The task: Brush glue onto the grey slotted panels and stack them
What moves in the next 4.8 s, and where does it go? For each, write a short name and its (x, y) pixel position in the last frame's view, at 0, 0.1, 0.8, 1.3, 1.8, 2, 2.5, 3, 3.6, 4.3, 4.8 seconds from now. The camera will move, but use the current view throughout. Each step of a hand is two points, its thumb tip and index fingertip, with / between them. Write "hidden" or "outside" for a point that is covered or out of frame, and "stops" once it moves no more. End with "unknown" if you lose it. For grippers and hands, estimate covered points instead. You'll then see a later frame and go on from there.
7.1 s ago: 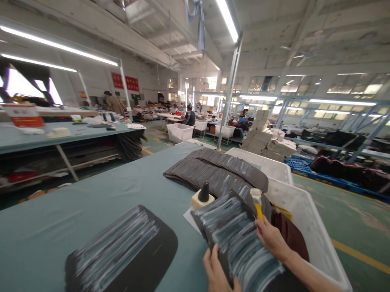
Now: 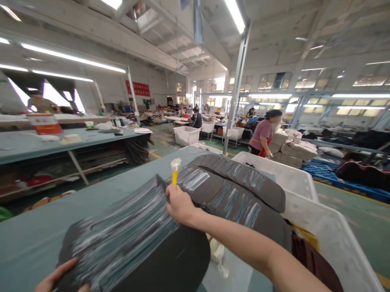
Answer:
yellow-handled glue brush: (175, 174) (196, 164) (237, 146) (218, 130) (216, 151) (215, 149) (221, 141) (227, 231) hidden hidden hidden
batch of glue-streaked grey panels: (134, 243) (163, 233) (231, 169) (213, 151) (210, 160) stops
right hand: (171, 204)/(168, 194) (193, 192)/(190, 183) (237, 158)/(235, 155) (216, 138)/(216, 136) (217, 158)/(215, 156) (216, 153)/(214, 153) (220, 141)/(218, 145) (234, 235)/(225, 240) unknown

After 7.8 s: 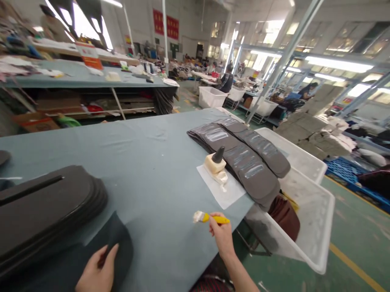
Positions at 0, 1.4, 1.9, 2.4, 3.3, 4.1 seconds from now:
yellow-handled glue brush: (211, 218) (234, 177) hidden hidden (6, 171) outside
dark green fabric piece: (101, 255) (168, 194) (170, 191) (137, 199) stops
left hand: (115, 248)/(109, 247) (166, 210)/(163, 219) (159, 217)/(155, 208) (31, 242)/(29, 229) outside outside
right hand: (210, 217)/(210, 217) (233, 174)/(232, 176) unknown

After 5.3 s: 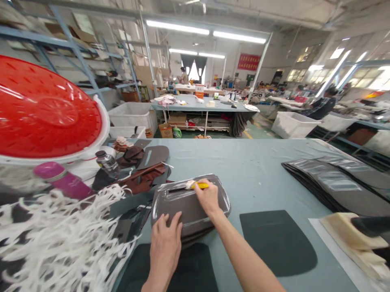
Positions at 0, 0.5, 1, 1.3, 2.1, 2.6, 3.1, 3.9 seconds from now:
yellow-handled glue brush: (197, 185) (232, 217) (250, 224) (239, 199) (247, 196) (242, 203) (279, 215) (320, 228)
grey slotted panel: (189, 203) (189, 203) (189, 203) (188, 206) (187, 207) (189, 195) (253, 236) (277, 242)
left hand: (178, 224)/(180, 213) (164, 217)/(168, 210) (167, 213)/(171, 208) (212, 198)/(212, 195) (227, 189)/(221, 193) (184, 203)/(189, 188) (239, 236)/(238, 228) (263, 244)/(252, 236)
right hand: (196, 185)/(194, 186) (225, 214)/(225, 217) (242, 221)/(241, 220) (234, 201)/(230, 195) (238, 197)/(235, 196) (230, 207)/(231, 205) unknown

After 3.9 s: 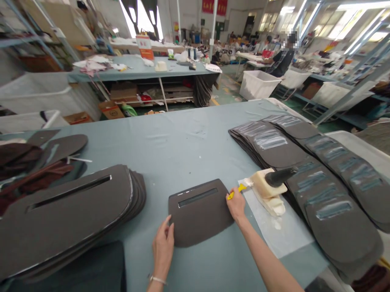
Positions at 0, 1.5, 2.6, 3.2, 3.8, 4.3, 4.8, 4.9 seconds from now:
yellow-handled glue brush: (239, 190) (235, 188) (162, 238) (219, 211) (236, 196) (126, 199) outside outside
grey slotted panel: (200, 213) (199, 213) (193, 205) (193, 205) hidden hidden hidden hidden
dark green fabric piece: (79, 272) (79, 272) outside (184, 255) (201, 218) (144, 231) stops
left hand: (172, 225)/(169, 217) (171, 225)/(169, 218) (133, 268)/(138, 255) (152, 253)/(149, 250) (172, 220)/(168, 212) (52, 258)/(39, 247) (27, 268)/(31, 251) (28, 267)/(33, 251)
right hand: (229, 195)/(230, 193) (227, 195)/(229, 193) (155, 265)/(156, 263) (215, 227)/(210, 223) (229, 204)/(228, 201) (111, 207)/(125, 193) outside outside

